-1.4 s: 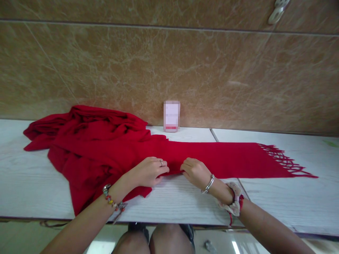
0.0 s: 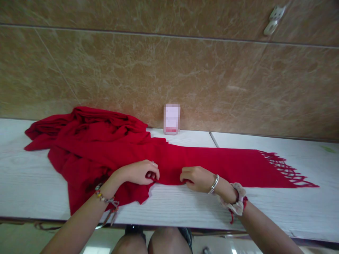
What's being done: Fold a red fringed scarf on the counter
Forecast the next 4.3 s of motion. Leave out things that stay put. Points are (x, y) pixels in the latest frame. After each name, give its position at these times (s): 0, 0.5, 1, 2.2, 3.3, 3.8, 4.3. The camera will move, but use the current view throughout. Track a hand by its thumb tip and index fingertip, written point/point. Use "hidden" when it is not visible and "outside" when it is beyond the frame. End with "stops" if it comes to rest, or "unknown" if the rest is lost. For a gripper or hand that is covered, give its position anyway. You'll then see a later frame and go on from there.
red fringed scarf: (172, 162) (170, 163) (179, 163) (187, 162) (188, 162) (193, 162) (184, 161)
left hand: (150, 179)/(156, 183) (150, 182)/(155, 183) (172, 174)/(177, 164) (182, 158)/(184, 150) (181, 157)/(182, 149) (188, 153)/(189, 149) (220, 160)/(218, 151)
right hand: (187, 180)/(181, 184) (182, 174)/(179, 175) (179, 175)/(179, 157) (249, 162)/(243, 156) unknown

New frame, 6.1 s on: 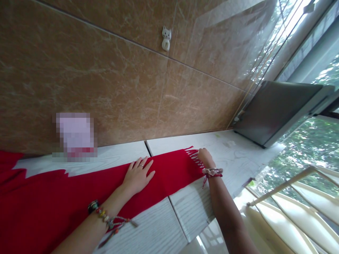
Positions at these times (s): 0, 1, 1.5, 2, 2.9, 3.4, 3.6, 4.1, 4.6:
red fringed scarf: (111, 189) (110, 189) (108, 189) (109, 188) (102, 190) (115, 193) (116, 192) (113, 192) (109, 194)
left hand: (152, 171)/(151, 161) (152, 171)/(152, 161) (151, 172)/(151, 161) (152, 171)/(152, 161) (148, 172)/(146, 163) (101, 198)/(103, 182) (101, 198)/(103, 182) (101, 194)/(102, 180) (97, 197)/(100, 181)
right hand: (202, 153)/(199, 153) (199, 157)/(197, 157) (202, 158)/(200, 159) (201, 160)/(200, 160) (164, 164)/(161, 155) (165, 164)/(160, 158) (164, 164)/(160, 158) (130, 175)/(130, 162) (126, 183)/(127, 171)

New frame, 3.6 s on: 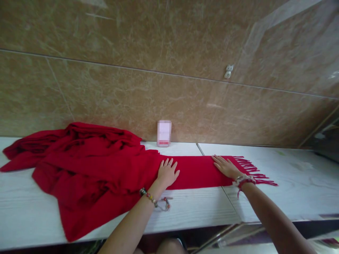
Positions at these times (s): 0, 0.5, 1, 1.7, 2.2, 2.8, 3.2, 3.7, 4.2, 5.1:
red fringed scarf: (181, 172) (182, 170) (180, 171) (179, 172) (184, 173) (186, 174) (189, 171) (190, 165) (193, 165) (190, 163)
left hand: (179, 170)/(176, 162) (178, 168)/(176, 161) (176, 169)/(175, 161) (181, 161)/(178, 159) (195, 158)/(194, 159) (197, 156)/(199, 156) (200, 156)/(200, 157) (204, 142)/(205, 139) (212, 134)/(210, 131) (217, 135)/(216, 133)
right hand: (215, 164)/(210, 159) (193, 163)/(191, 155) (190, 167)/(189, 160) (196, 165)/(191, 163) (203, 169)/(199, 164) (213, 182)/(209, 183) (212, 178)/(211, 181) (230, 168)/(219, 165) (236, 173)/(228, 171) (223, 152)/(218, 150)

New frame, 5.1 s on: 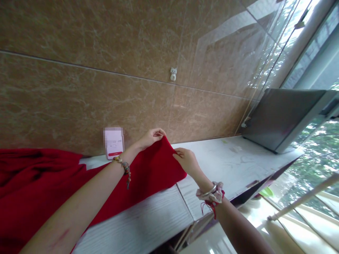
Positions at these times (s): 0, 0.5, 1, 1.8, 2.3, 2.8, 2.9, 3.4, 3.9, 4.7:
red fringed scarf: (139, 176) (137, 169) (106, 166) (144, 195) (115, 183) (136, 188) (140, 183) (142, 167) (145, 176) (142, 169)
left hand: (165, 138)/(165, 137) (161, 133)/(157, 131) unknown
right hand: (173, 155)/(169, 154) (175, 160)/(173, 163) (148, 137)/(141, 135) (188, 173)/(186, 165) (175, 149)/(174, 149) unknown

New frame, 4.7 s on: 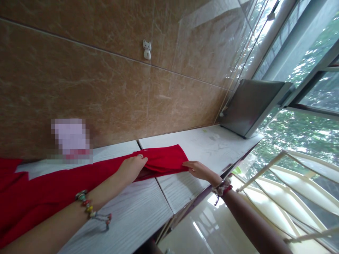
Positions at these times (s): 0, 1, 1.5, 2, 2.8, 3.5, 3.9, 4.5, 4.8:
red fringed scarf: (114, 168) (107, 172) (108, 172) (101, 168) (128, 175) (116, 188) (118, 183) (81, 184) (79, 187)
left hand: (140, 165)/(147, 165) (139, 168)/(143, 170) (140, 170)/(150, 170) (130, 179)/(145, 173) (141, 150)/(143, 150) (123, 168)/(129, 160) (113, 184)/(119, 174) (121, 198)/(122, 178) (119, 192)/(123, 180)
right hand: (190, 168)/(180, 167) (188, 167)/(181, 163) (192, 171)/(188, 172) (196, 172)/(191, 174) (166, 166)/(164, 157) (170, 165)/(166, 157) (130, 162)/(128, 159) (126, 167)/(122, 163) (127, 167)/(123, 163)

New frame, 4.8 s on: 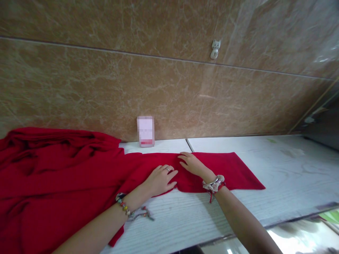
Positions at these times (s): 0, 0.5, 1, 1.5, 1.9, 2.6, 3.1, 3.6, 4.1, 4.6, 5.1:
red fringed scarf: (148, 168) (148, 167) (145, 167) (154, 175) (156, 172) (154, 169) (159, 170) (159, 170) (174, 179) (169, 173) (173, 171)
left hand: (175, 183)/(177, 173) (176, 187)/(178, 178) (169, 177)/(169, 177) (142, 164)/(147, 166) (144, 186)/(149, 189) (161, 187)/(171, 186) (176, 186)/(189, 182) (175, 192)/(189, 189) (189, 158)/(187, 156) (184, 149)/(182, 152) (180, 152)/(180, 148)
right hand: (180, 162)/(176, 158) (180, 162)/(176, 158) (179, 180)/(177, 173) (182, 172)/(180, 175) (183, 191)/(181, 191) (207, 189)/(199, 179) (212, 181)/(208, 183) (215, 192)/(207, 187) (221, 172)/(218, 164) (211, 152)/(210, 154) (211, 153)/(208, 152)

